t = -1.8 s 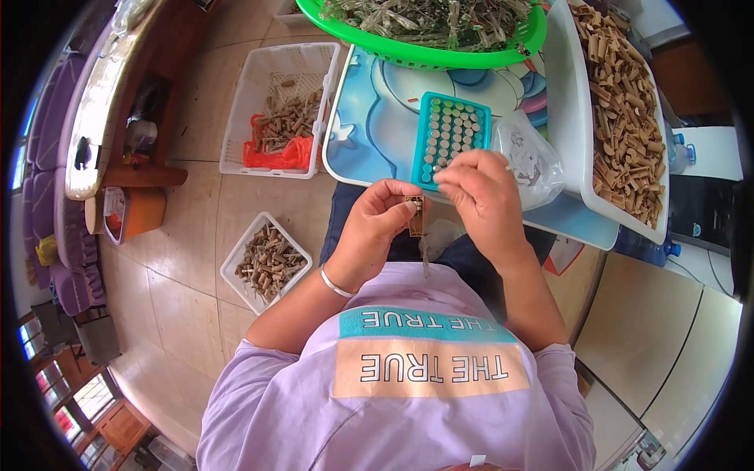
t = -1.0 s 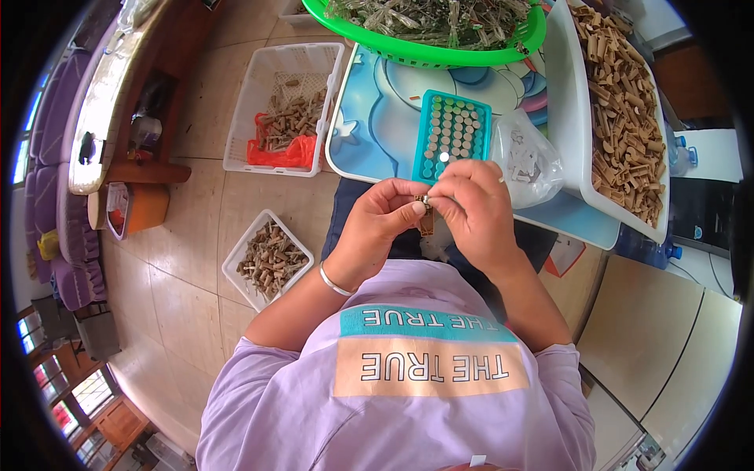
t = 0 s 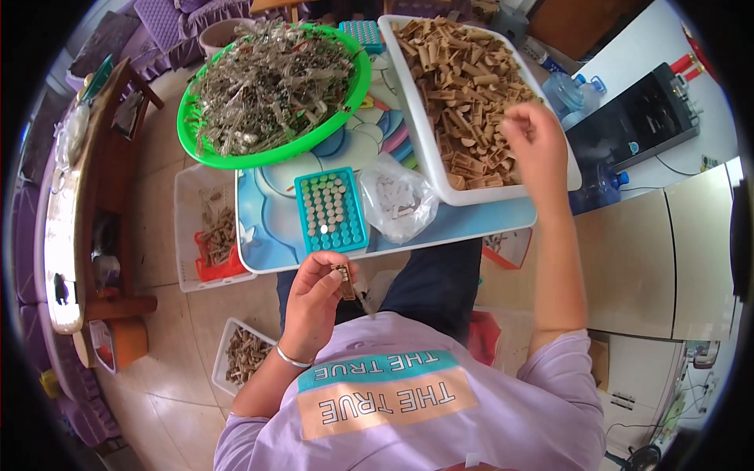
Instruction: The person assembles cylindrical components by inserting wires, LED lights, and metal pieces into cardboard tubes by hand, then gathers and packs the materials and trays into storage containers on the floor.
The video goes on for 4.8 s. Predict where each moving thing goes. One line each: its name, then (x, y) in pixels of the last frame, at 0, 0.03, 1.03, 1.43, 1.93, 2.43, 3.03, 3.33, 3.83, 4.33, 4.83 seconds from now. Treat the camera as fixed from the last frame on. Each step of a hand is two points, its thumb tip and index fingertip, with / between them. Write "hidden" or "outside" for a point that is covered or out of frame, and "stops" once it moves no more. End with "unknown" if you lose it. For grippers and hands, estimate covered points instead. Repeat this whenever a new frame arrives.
brown half-tube shell with LED wire: (345, 283) (344, 283) (345, 273) (330, 270) (330, 266) (335, 274) (348, 280) (338, 276) (339, 287) (338, 292) (332, 293)
brown half-tube cover: hidden hidden (354, 254) (345, 255) (337, 263) (343, 271) (354, 278) (340, 275) (341, 287) (339, 292) (333, 293)
left hand: (339, 274)/(343, 262) (338, 273)/(342, 262) (339, 270)/(335, 250) (332, 274)/(322, 250) (339, 277)/(325, 248) (349, 287)/(330, 255) (350, 288)/(342, 269) (319, 270)/(329, 252) (323, 280)/(334, 264) (319, 282)/(335, 266) (313, 285)/(325, 269)
right hand: (497, 135)/(504, 123) (506, 118)/(510, 109) (368, 257)/(369, 235) (354, 265)/(357, 251) (350, 274)/(354, 261) (354, 283)/(349, 261) (357, 291)/(352, 268) (401, 376)/(382, 347) (444, 443)/(443, 444) (355, 275)/(359, 269) (358, 276)/(358, 269)

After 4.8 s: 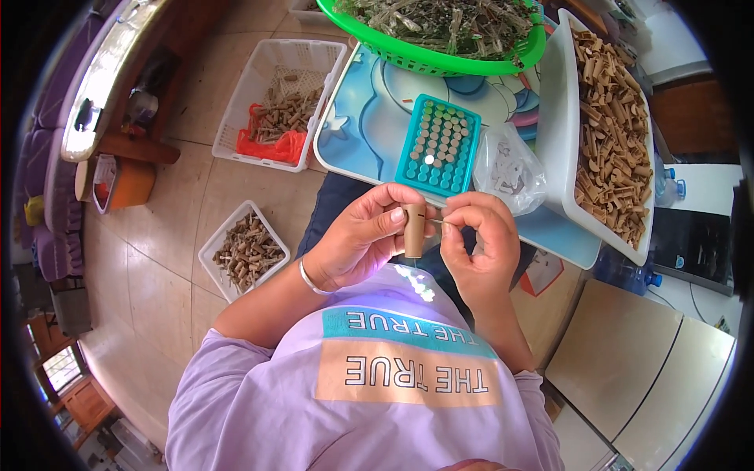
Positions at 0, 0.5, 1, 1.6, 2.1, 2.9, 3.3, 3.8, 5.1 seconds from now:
brown half-tube shell with LED wire: (413, 231) (425, 239) (426, 242) (424, 231) (423, 234) (421, 238) (421, 235) (420, 240) hidden
brown half-tube cover: (415, 231) (426, 239) (427, 242) (425, 231) (424, 234) (422, 238) (423, 235) (421, 240) hidden
left hand: (399, 211)/(418, 201) (413, 219)/(426, 209) (417, 224)/(429, 212) (413, 214)/(421, 207) (414, 220)/(419, 209) (412, 223)/(417, 213) (415, 219)/(420, 212) (413, 227)/(417, 215) (399, 187)/(422, 155)
right hand: (445, 226)/(454, 221) (444, 233)/(457, 223) (446, 228)/(443, 199) (445, 224)/(452, 212) (439, 229)/(445, 221) (435, 233)/(441, 226) (444, 224)/(451, 221) (438, 230)/(443, 224) (624, 140)/(625, 131)

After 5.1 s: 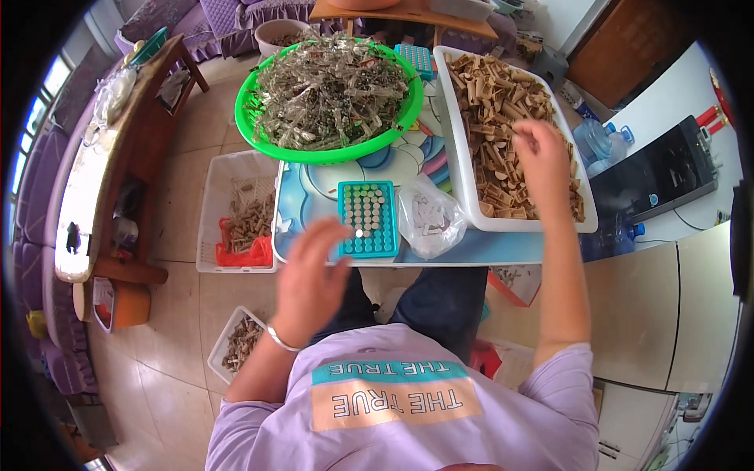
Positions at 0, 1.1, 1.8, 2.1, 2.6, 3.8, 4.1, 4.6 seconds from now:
brown half-tube shell: hidden hidden (359, 347) (373, 346) (384, 256) (414, 188) (406, 187) (399, 194)
LED wire string with circuit piece: hidden hidden outside (393, 31) (480, 91) (441, 165) (479, 182) (452, 197)
LED wire string in clear sleeve: hidden hidden hidden hidden (417, 121) (439, 192) (440, 187) (417, 181)
left hand: (338, 262)/(343, 233) (384, 318)/(395, 311) (359, 352)/(381, 343) (370, 355)/(394, 341) (388, 271)/(401, 235) (428, 180)/(420, 175) (411, 175)/(401, 168) (416, 190)/(399, 184)
right hand: (520, 137)/(518, 128) (360, 94)/(351, 81) outside (412, 15)/(407, 13) (487, 75)/(489, 70) (456, 197)/(444, 175) (490, 210)/(499, 188) (446, 208)/(473, 185)

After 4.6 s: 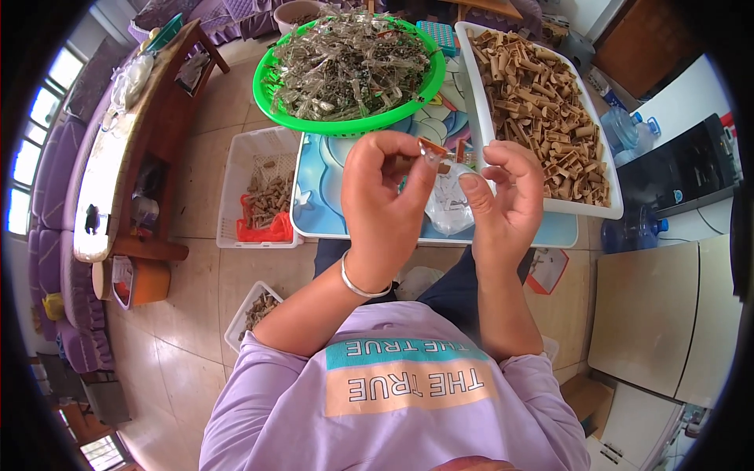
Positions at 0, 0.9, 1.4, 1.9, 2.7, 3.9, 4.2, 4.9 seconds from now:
brown half-tube shell: (415, 162) (411, 178) (413, 171) (412, 190) (409, 216) (410, 243) (409, 250) (406, 238)
LED wire string with circuit piece: (471, 167) (460, 181) (468, 209) (473, 230) (420, 216) (415, 244) (413, 251) (402, 236)
LED wire string in clear sleeve: (434, 150) (472, 150) (467, 166) hidden hidden hidden hidden hidden
left hand: (433, 159)/(415, 152) (431, 170)/(411, 163) (430, 160)/(413, 153) (423, 149)/(406, 123) (422, 234)/(420, 201) (413, 262)/(416, 230) (409, 270)/(415, 239) (404, 249)/(412, 221)
right hand: (465, 178)/(493, 156) (467, 190)/(483, 184) (479, 203)/(484, 197) (492, 202)/(490, 202) (433, 220)/(436, 226) (424, 251)/(430, 244) (420, 260)/(425, 252) (421, 256)/(417, 237)

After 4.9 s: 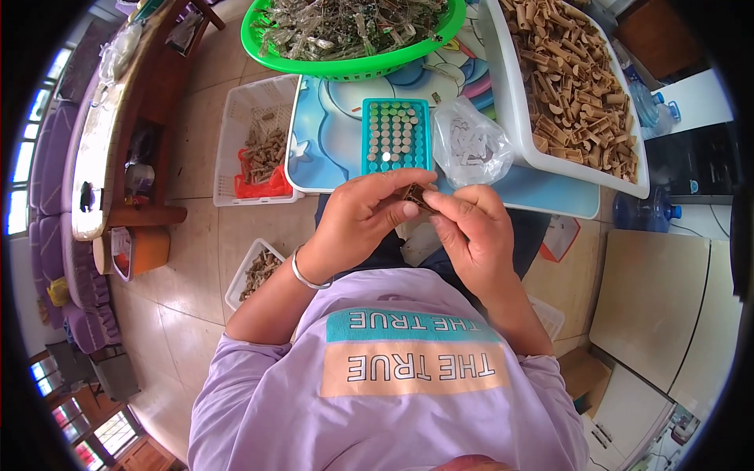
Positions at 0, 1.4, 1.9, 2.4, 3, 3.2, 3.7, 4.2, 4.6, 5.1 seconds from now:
brown half-tube shell: (418, 197) (384, 198) (386, 208) (381, 207) (376, 206) (377, 207) (381, 214) (382, 213) (389, 217) (405, 253)
LED wire string with circuit piece: (415, 194) (382, 194) (386, 204) (380, 203) (379, 215) (378, 221) (384, 223) (382, 224) (390, 224) (405, 249)
silver button battery: (386, 157) (386, 157) (386, 157) (386, 157) (380, 162) (383, 163) (376, 202) hidden hidden hidden
left hand: (416, 210)/(425, 177) (368, 188)/(379, 172) (380, 202)/(385, 184) (379, 199)/(382, 185) (371, 196)/(376, 186) (369, 194)/(376, 184) (379, 205)/(386, 194) (380, 198)/(385, 191) (382, 204)/(390, 195) (401, 244)/(407, 232)
right hand: (436, 218)/(432, 196) (418, 159)/(413, 146) (403, 189)/(407, 179) (402, 186)/(402, 174) (394, 162)/(392, 153) (395, 167)/(390, 156) (392, 204)/(396, 196) (414, 160)/(420, 151) (398, 192)/(405, 184) (409, 246)/(420, 231)

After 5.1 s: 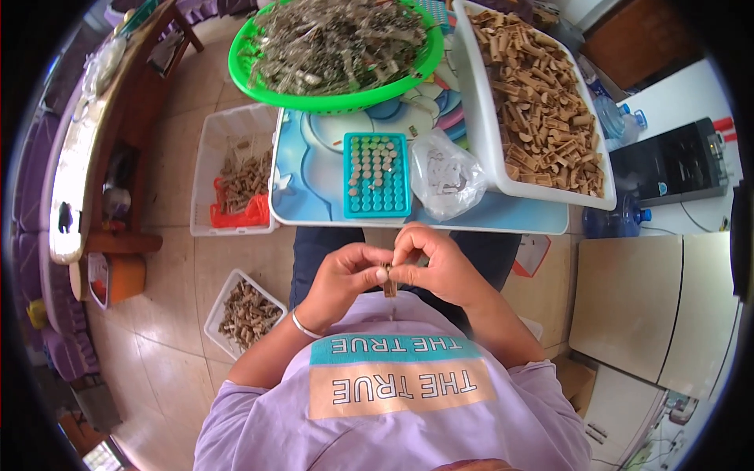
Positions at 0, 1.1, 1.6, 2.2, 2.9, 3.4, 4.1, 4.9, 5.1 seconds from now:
brown half-tube shell: (389, 281) hidden hidden hidden (393, 231) (400, 232) (385, 168) (379, 177) (377, 178)
LED wire string with circuit piece: (389, 278) hidden hidden hidden (396, 234) (400, 229) (388, 168) (382, 179) (381, 179)
brown half-tube cover: hidden hidden hidden hidden (510, 155) (420, 225) (406, 146) (416, 193) (418, 188)
right hand: (393, 274)/(403, 260) (184, 439)/(162, 425) (217, 400)/(203, 386) (389, 290)/(384, 269) (511, 171)/(524, 153) (421, 246)/(429, 221) (412, 161)/(409, 149) (392, 187)/(391, 168) (390, 187)/(390, 172)

